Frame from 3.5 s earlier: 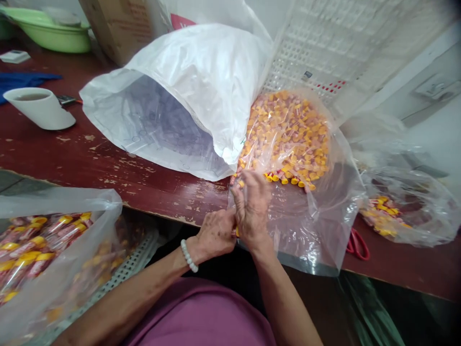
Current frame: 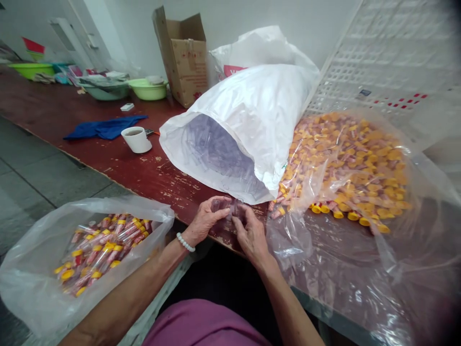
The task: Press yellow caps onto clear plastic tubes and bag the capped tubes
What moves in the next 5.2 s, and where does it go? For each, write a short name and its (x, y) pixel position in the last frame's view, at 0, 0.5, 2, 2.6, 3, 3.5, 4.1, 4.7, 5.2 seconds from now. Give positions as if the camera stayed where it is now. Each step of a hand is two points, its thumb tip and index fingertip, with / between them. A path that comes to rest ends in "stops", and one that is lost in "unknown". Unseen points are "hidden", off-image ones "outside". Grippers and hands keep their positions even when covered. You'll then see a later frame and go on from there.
bunch of clear plastic tubes: (229, 209) (241, 211) (222, 226) (212, 217) (223, 217) (233, 225) (249, 241) (260, 247) (274, 272)
yellow cap with red-white insert: hidden hidden hidden hidden hidden hidden hidden (287, 249) (280, 268)
left hand: (230, 209)/(230, 200) (243, 216)/(242, 197) (236, 231)/(235, 215) (228, 229)/(227, 213) (237, 227)/(235, 211) (250, 236)/(244, 217) (256, 250)/(262, 236) (268, 262)/(276, 250) (271, 276)/(284, 276)
right hand: (236, 216)/(236, 204) (238, 214)/(241, 198) (219, 235)/(229, 208) unknown

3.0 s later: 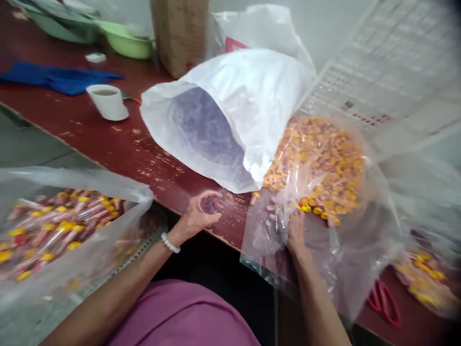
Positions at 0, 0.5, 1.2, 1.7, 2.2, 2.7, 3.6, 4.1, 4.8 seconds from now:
bunch of clear plastic tubes: (210, 204) (219, 212) (232, 228) (243, 234) (253, 256) (243, 233) (249, 240) (235, 220) (256, 245)
yellow cap with red-white insert: hidden hidden hidden (270, 236) (260, 253) (252, 226) (256, 233) (242, 213) hidden
yellow cap with red-white insert: hidden hidden hidden hidden hidden hidden (260, 245) (241, 222) hidden
left hand: (223, 215)/(222, 199) (235, 224)/(231, 205) (238, 236)/(245, 224) (249, 247)/(257, 237) (250, 259)/(262, 259) (251, 250)/(254, 235) (252, 249)/(257, 241) (241, 236)/(245, 222) (254, 244)/(258, 241)
right hand: (277, 210)/(277, 210) (311, 234)/(306, 226) (307, 238)/(307, 237) (260, 238)/(256, 231) (264, 208)/(266, 192) (315, 228)/(312, 226) (287, 233)/(285, 218) (295, 221)/(294, 215) (266, 249)/(263, 231)

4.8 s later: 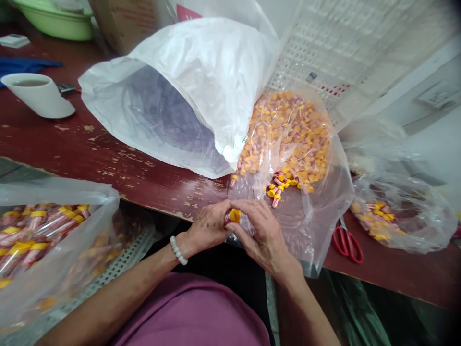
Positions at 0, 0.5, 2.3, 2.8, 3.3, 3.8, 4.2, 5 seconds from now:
left hand: (230, 222)/(234, 219) (229, 238)/(233, 227) (116, 130)/(133, 118) (145, 139)/(162, 131) (147, 148)/(158, 146) (140, 150)/(155, 150) (127, 149)/(134, 140) (138, 158)/(141, 147)
right hand: (236, 223)/(230, 207) (267, 191)/(263, 177) (212, 225)/(208, 215) (215, 226)/(211, 215) (205, 196)/(195, 189) (164, 145)/(162, 141) (168, 147)/(164, 145) (167, 168)/(156, 165)

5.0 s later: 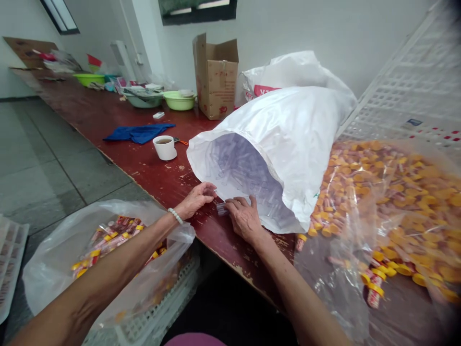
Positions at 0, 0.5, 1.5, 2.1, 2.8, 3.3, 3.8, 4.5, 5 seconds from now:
bunch of clear plastic tubes: (223, 208) (227, 210) (244, 218) (251, 238) (280, 279) (292, 283) (294, 282) (293, 287) (281, 271)
yellow cap with red-white insert: hidden hidden hidden hidden (302, 279) (302, 282) (305, 281) (306, 291) (291, 268)
left hand: (213, 200)/(216, 190) (229, 204)/(225, 192) (251, 231)/(249, 219) (264, 248)/(261, 239) (297, 298)/(294, 287) (312, 309)/(305, 290) (302, 298)/(300, 288) (301, 305)/(298, 295) (291, 286)/(289, 276)
right hand: (234, 212)/(225, 207) (254, 223)/(246, 208) (250, 231)/(253, 211) (370, 285)/(372, 282) (309, 284)/(303, 273) (292, 316)/(305, 279) (370, 280)/(372, 281) (319, 328)/(336, 297) (371, 281)/(366, 274)

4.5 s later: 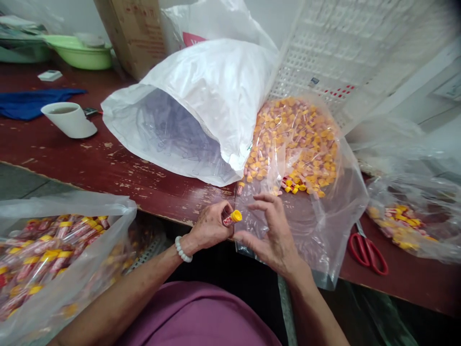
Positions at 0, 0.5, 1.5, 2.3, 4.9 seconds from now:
bunch of clear plastic tubes: (228, 217) (219, 209) (235, 230) (224, 218) hidden
yellow cap with red-white insert: (236, 216) (226, 205) (243, 232) (233, 214) hidden
yellow cap with red-white insert: hidden hidden (248, 212) (224, 209) hidden
left hand: (233, 226)/(231, 220) (226, 217)/(225, 211) (241, 231)/(241, 193) (231, 233)/(234, 199) (158, 162)/(166, 157)
right hand: (236, 231)/(246, 208) (278, 197)/(276, 194) (254, 211)/(251, 204) (236, 237)/(239, 199) unknown

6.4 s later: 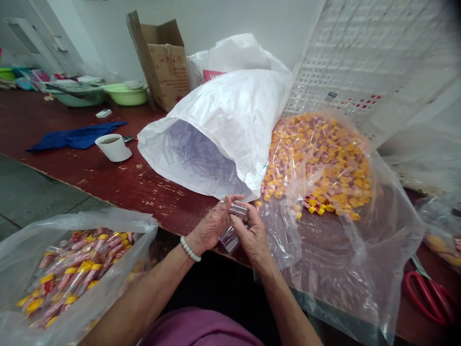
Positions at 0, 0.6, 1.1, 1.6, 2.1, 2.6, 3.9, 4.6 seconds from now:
bunch of clear plastic tubes: (233, 225) (239, 235) (224, 235) (232, 238) (241, 233) (247, 239) (251, 247) (258, 244)
yellow cap with red-white insert: hidden hidden hidden hidden hidden (275, 235) (259, 227) (273, 245)
left hand: (232, 197)/(243, 199) (238, 229)/(248, 218) (237, 238)/(244, 226) (241, 224)/(245, 216) (249, 231)/(249, 219) (265, 250)/(267, 236) (265, 243)/(262, 234) (277, 256)/(273, 246)
right hand: (232, 216)/(232, 204) (240, 218)/(242, 211) (248, 214)/(250, 208) (222, 249)/(240, 216) (301, 216)/(298, 213) (277, 240)/(272, 220) (306, 217)/(302, 206) (287, 244)/(280, 226)

